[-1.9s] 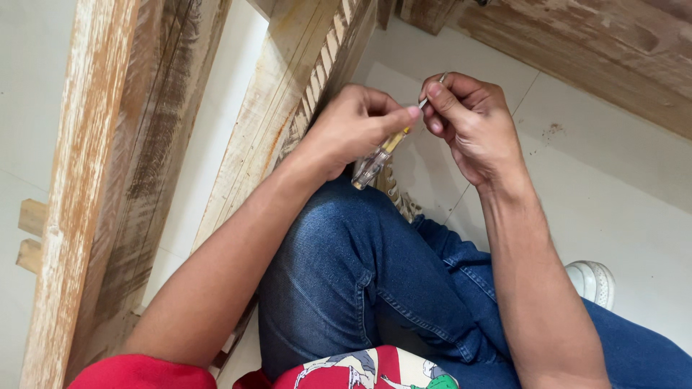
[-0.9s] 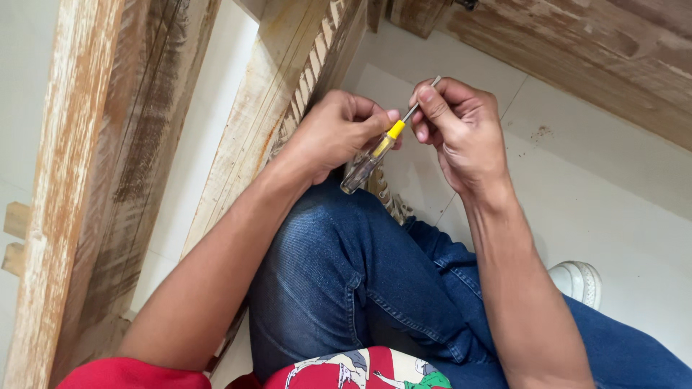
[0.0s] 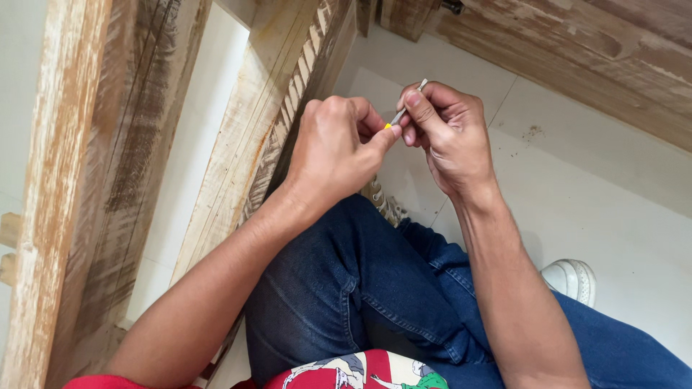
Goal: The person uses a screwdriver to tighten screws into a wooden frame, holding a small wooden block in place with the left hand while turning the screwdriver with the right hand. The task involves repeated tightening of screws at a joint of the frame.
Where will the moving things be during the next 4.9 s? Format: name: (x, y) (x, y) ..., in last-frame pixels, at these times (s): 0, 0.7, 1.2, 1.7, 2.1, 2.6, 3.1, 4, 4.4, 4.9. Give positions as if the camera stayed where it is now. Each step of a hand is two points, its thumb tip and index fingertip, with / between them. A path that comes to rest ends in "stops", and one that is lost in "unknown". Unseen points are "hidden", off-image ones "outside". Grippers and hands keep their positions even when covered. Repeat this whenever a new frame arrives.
screwdriver with clear and yellow handle: (386, 129) (383, 137) (414, 83) (440, 68) (441, 67) (437, 66) (427, 68) (430, 69) (429, 67) (446, 52)
left hand: (389, 129)/(384, 134) (390, 132)/(394, 144) (402, 56)/(412, 60) outside outside outside outside outside outside outside
right hand: (407, 87)/(400, 109) (406, 90)/(402, 112) (385, 115)/(384, 90) (435, 69)/(425, 91) (435, 69)/(427, 92) (428, 70)/(419, 84) (410, 92)/(403, 88) (408, 92)/(403, 103) (404, 96)/(400, 105) (448, 60)/(425, 93)

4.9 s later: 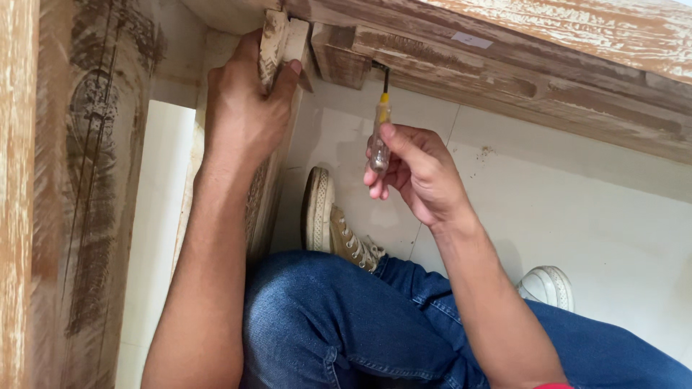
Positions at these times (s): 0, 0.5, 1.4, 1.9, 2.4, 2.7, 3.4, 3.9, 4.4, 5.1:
left hand: (289, 63)/(281, 42) (291, 62)/(281, 43) (298, 72)/(280, 36) (299, 73)/(281, 41) stops
right hand: (385, 127)/(371, 156) (358, 145)/(359, 151) (370, 142)/(360, 156) (360, 144)/(355, 140) (358, 152)/(355, 153) (360, 149)/(358, 153) (362, 141)/(362, 156) (357, 159)/(354, 156) (374, 141)/(366, 159) (366, 148)/(363, 158)

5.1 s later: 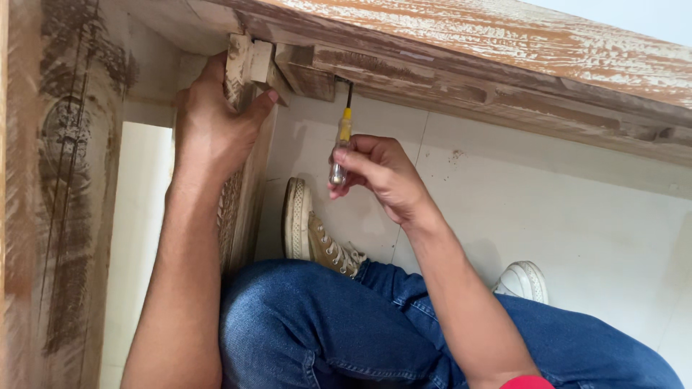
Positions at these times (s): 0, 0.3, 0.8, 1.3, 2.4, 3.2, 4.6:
right hand: (334, 157)/(333, 166) (341, 149)/(339, 144) (333, 161)/(334, 162) (340, 153)/(332, 161) (333, 177)/(324, 167) (329, 180)/(337, 185) (338, 146)/(329, 178)

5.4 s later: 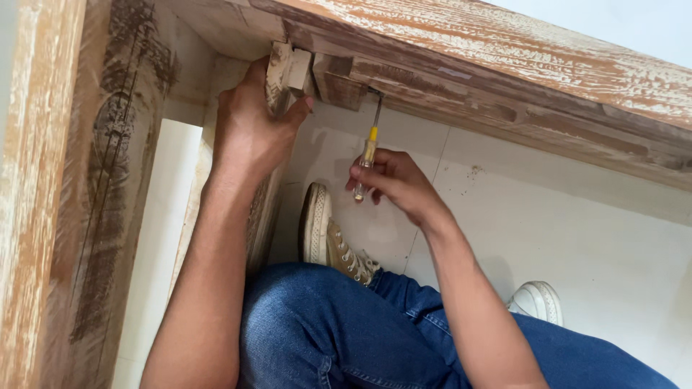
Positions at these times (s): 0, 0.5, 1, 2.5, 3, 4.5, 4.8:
right hand: (352, 167)/(353, 177) (379, 152)/(357, 186) (352, 165)/(353, 196) (349, 173)/(351, 178) (358, 160)/(352, 167) (359, 175)/(360, 193) (352, 181)/(346, 162)

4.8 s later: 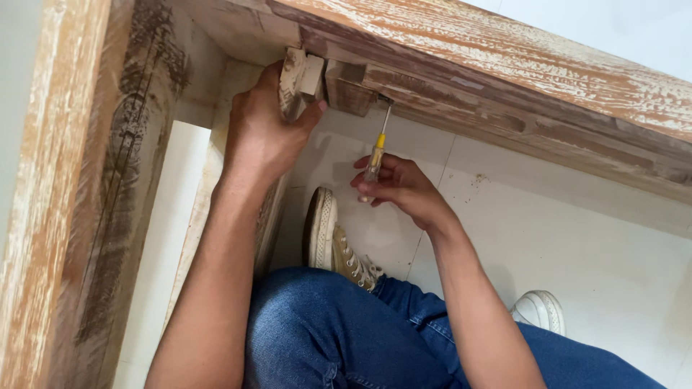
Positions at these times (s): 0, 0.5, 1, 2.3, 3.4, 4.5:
screwdriver with clear and yellow handle: (377, 151) (381, 148) (384, 146) (380, 150) (387, 140) (388, 136)
right hand: (359, 189)/(352, 170) (381, 167)/(362, 185) (406, 175)/(362, 178) (363, 173)/(361, 181) (357, 185)/(357, 165) (378, 158)/(384, 144)

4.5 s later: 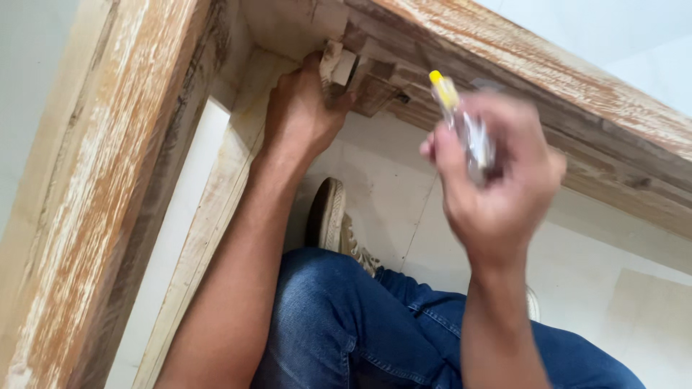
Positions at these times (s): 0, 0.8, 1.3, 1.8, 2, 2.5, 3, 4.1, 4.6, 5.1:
screwdriver with clear and yellow handle: (452, 108) (398, 150) (393, 149) (392, 149) (392, 148) (390, 148) (390, 148) hidden hidden (387, 144)
right hand: (439, 128)/(449, 115) (398, 167)/(394, 154) (392, 167)/(390, 154) (391, 166)/(389, 154) (390, 166)/(388, 152) (388, 166)/(389, 154) (387, 166)/(388, 154) (445, 121)/(440, 133) (420, 120)/(436, 123) (367, 158)/(371, 162)

